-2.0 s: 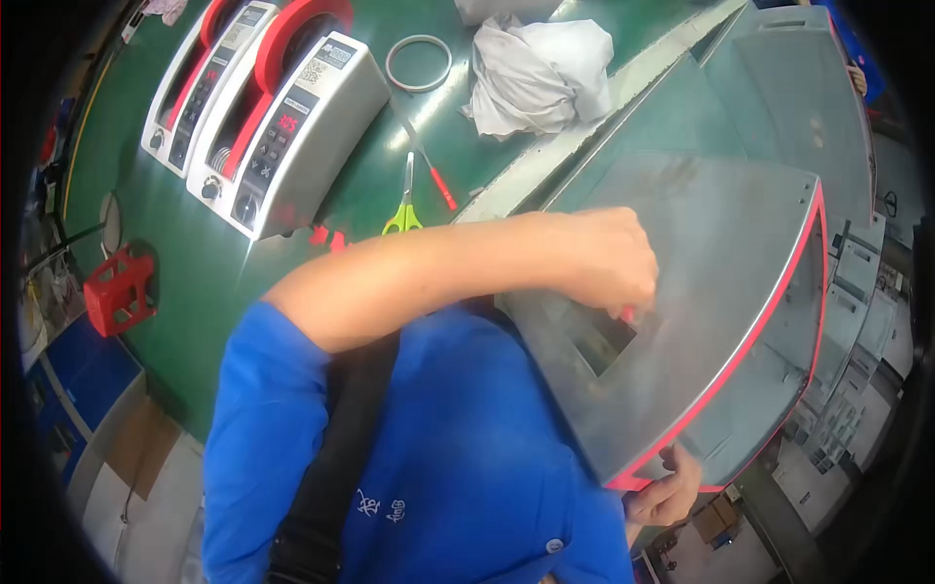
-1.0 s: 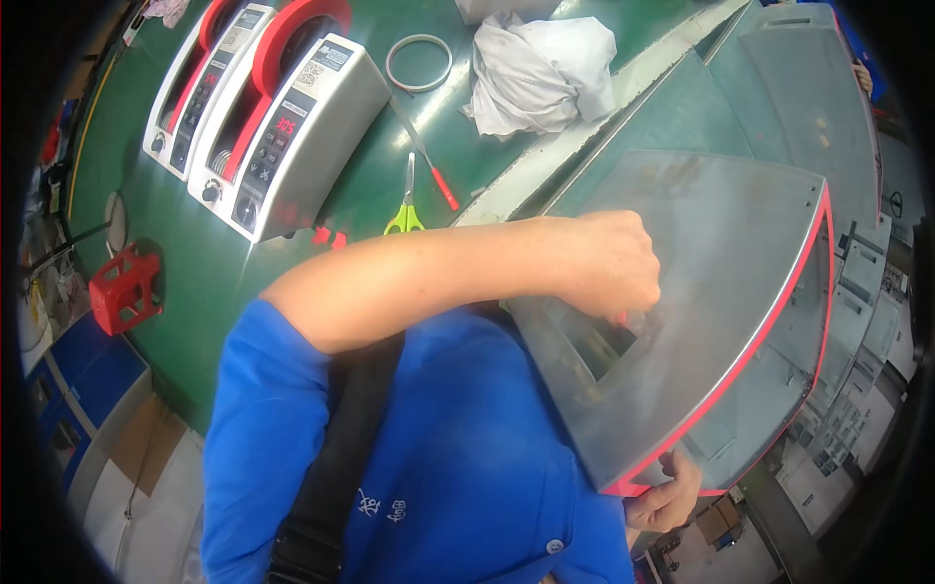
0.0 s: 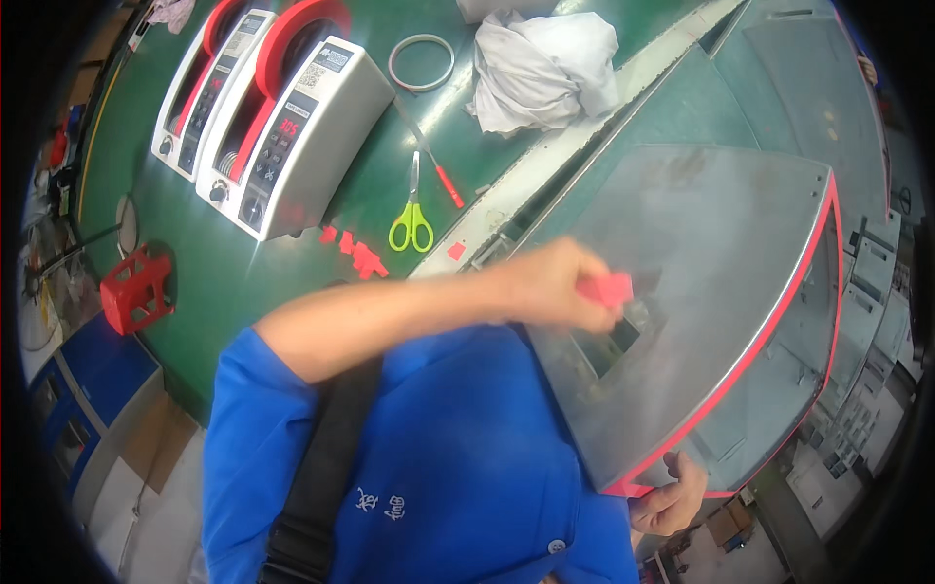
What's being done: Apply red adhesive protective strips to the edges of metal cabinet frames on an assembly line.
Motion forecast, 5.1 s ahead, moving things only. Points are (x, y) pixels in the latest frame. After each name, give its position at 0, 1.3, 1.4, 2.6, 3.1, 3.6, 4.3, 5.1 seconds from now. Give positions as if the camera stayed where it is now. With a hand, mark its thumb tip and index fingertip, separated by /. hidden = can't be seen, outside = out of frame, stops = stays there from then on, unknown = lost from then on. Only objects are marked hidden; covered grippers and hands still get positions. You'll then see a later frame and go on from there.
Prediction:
red utility knife: (606, 289) hidden hidden (494, 415) (679, 504) (689, 410) (701, 377) (699, 385)
grey metal cabinet with red-taped rim: (709, 314) (712, 315) (712, 316) (712, 292) (712, 292) (705, 296) (689, 309) (691, 308)
left hand: (608, 326)/(610, 315) (577, 342)/(586, 334) (576, 346)/(585, 337) (521, 425)/(523, 393) (654, 517)/(685, 526) (723, 482)/(747, 463) (738, 481)/(751, 455) (739, 482)/(746, 454)
right hand: (676, 482)/(687, 457) (676, 480)/(683, 456) (677, 480)/(683, 456) (624, 497)/(641, 512) (677, 506)/(684, 494) (688, 413)/(687, 406) (700, 386)/(695, 373) (697, 388)/(702, 385)

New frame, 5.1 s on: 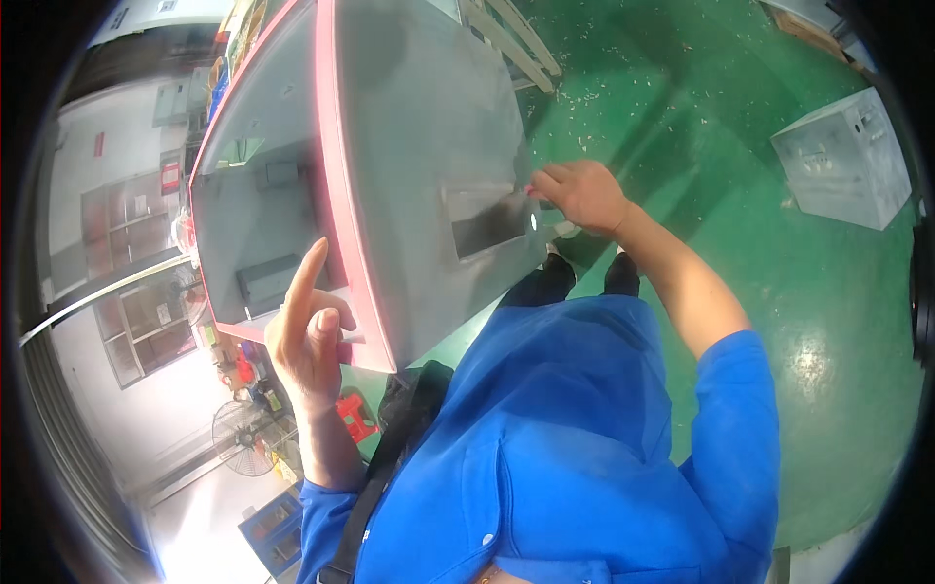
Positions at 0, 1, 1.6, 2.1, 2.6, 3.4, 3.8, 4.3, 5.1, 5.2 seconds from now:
red utility knife: (532, 191) (527, 193) (528, 191) (528, 188) (520, 192) (532, 183) (549, 236) (545, 263) stops
grey metal cabinet with red-taped rim: (358, 182) (361, 180) (360, 178) (359, 179) (357, 180) (360, 189) (364, 208) (369, 222) (372, 231) (365, 235)
left hand: (331, 308)/(314, 246) (332, 304)/(322, 251) (333, 302)/(323, 253) (329, 299)/(322, 249) (325, 301)/(319, 250) (325, 319)/(319, 268) (328, 332)/(318, 286) (331, 357)/(317, 307) (330, 331)/(321, 297) (323, 325)/(315, 293)
right hand: (535, 197)/(543, 185) (537, 197)/(538, 188) (537, 196)/(548, 187) (533, 195)/(543, 185) (530, 200)/(534, 187) (522, 195)/(529, 177) (533, 247)/(540, 243) (560, 276)/(556, 267) (569, 270)/(568, 263) (564, 263)/(562, 255)

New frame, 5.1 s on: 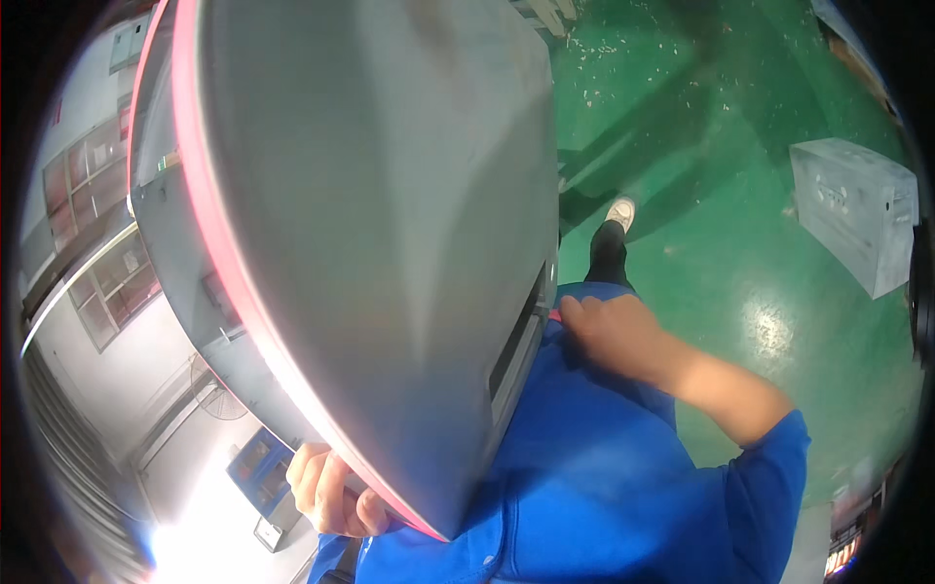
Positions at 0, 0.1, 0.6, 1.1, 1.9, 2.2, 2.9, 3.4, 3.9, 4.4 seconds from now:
red utility knife: (555, 314) (556, 312) (557, 309) (518, 405) (556, 373) (538, 423) (527, 328) (515, 306) (525, 350) (525, 312)
grey metal cabinet with red-taped rim: (348, 248) (340, 256) (344, 256) (338, 263) (337, 294) (348, 288) (341, 304) (339, 306) stops
left hand: (363, 494)/(334, 445) (361, 504)/(330, 453) (374, 502)/(332, 452) (368, 480)/(324, 433) (347, 467)/(316, 423) (335, 455)/(311, 415) (328, 450)/(310, 409) (324, 458)/(303, 405) (329, 454)/(313, 413) (331, 446)/(316, 407)
right hand: (580, 325)/(580, 316) (577, 322)/(576, 311) (576, 320)/(573, 305) (550, 417)/(538, 397) (532, 356)/(557, 388) (501, 407)/(536, 433) (541, 336)/(545, 324) (529, 310)/(530, 302) (516, 324)/(552, 313) (540, 321)/(542, 298)

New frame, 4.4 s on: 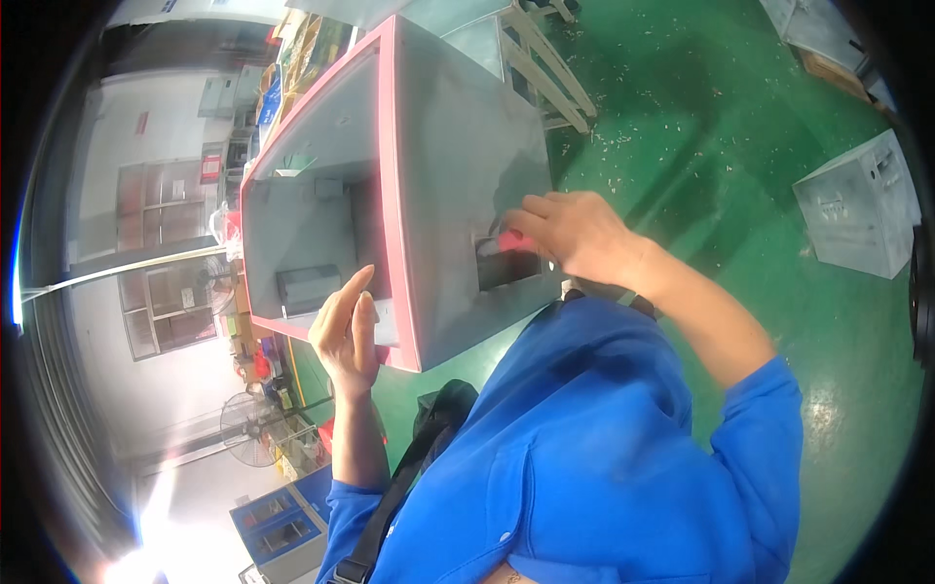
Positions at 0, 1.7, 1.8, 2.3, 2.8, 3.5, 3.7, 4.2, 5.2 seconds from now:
red utility knife: (511, 239) (546, 229) (536, 236) (500, 230) (517, 233) (532, 231) (543, 239) (529, 260) (493, 314)
right hand: (523, 249)/(521, 229) (550, 238)/(561, 226) (545, 243)/(556, 228) (508, 233)/(514, 217) (523, 235)/(532, 225) (536, 231)/(541, 226) (538, 239)/(546, 232) (506, 235)/(516, 230) (495, 329)/(490, 308)

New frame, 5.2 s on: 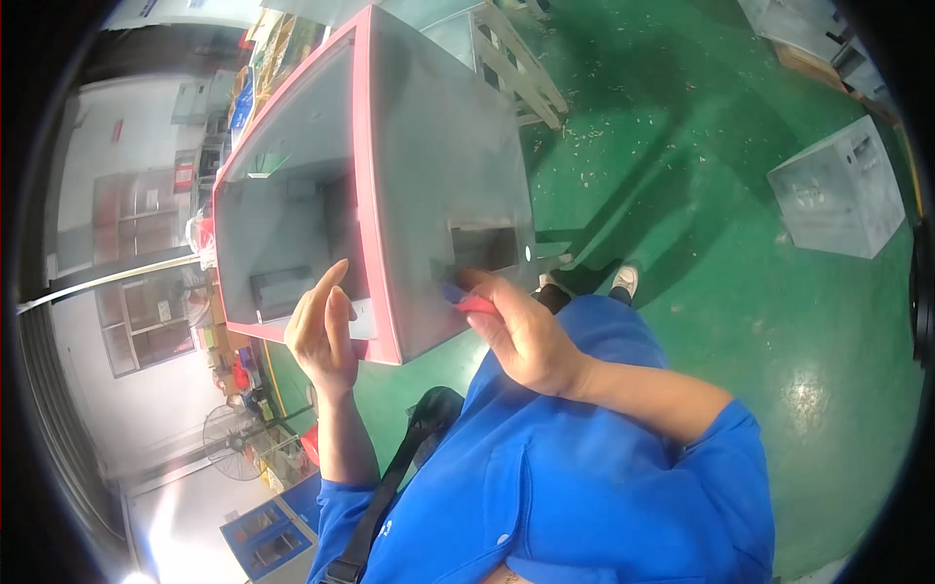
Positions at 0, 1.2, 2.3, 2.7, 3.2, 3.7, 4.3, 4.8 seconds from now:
red utility knife: (473, 304) (480, 277) (473, 280) (530, 260) (489, 279) (497, 283) hidden hidden
grey metal cabinet with red-taped rim: (374, 193) (374, 209) (371, 214) (372, 208) (371, 201) (372, 196) (346, 211) (270, 261)
left hand: (333, 292)/(338, 265) (337, 308)/(331, 275) (340, 303)/(335, 271) (337, 301)/(333, 271) (335, 299)/(334, 269) (338, 297)/(333, 268) (350, 296)/(340, 269) (343, 359)/(313, 341)
right hand: (476, 319)/(470, 298) (487, 285)/(503, 302) (478, 278)/(499, 298) (534, 268)/(542, 265) (483, 289)/(469, 286) (492, 301)/(480, 292) (528, 279)/(521, 262) (552, 275)/(561, 261)

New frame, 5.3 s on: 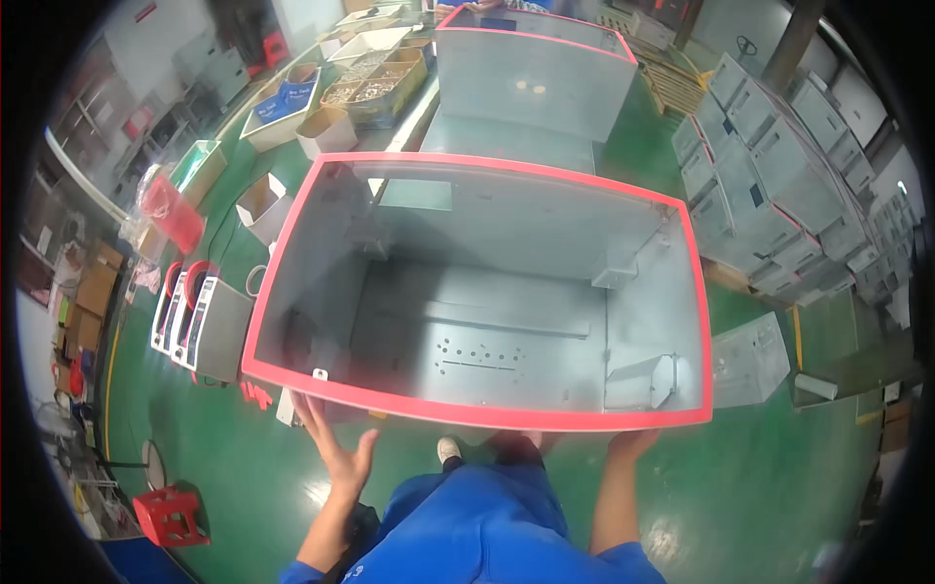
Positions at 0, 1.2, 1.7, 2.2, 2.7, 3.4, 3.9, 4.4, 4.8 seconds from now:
red utility knife: hidden (511, 299) (291, 316) hidden hidden hidden hidden hidden hidden
grey metal cabinet with red-taped rim: (482, 292) (467, 143) (467, 143) hidden hidden hidden hidden hidden hidden
left hand: (379, 431)/(303, 393) (430, 333)/(417, 297) (364, 520)/(345, 504) outside outside outside outside outside outside
right hand: (644, 415)/(643, 403) (506, 279)/(507, 284) (299, 307)/(298, 311) (330, 489)/(332, 488) (275, 575)/(278, 574) outside outside unknown

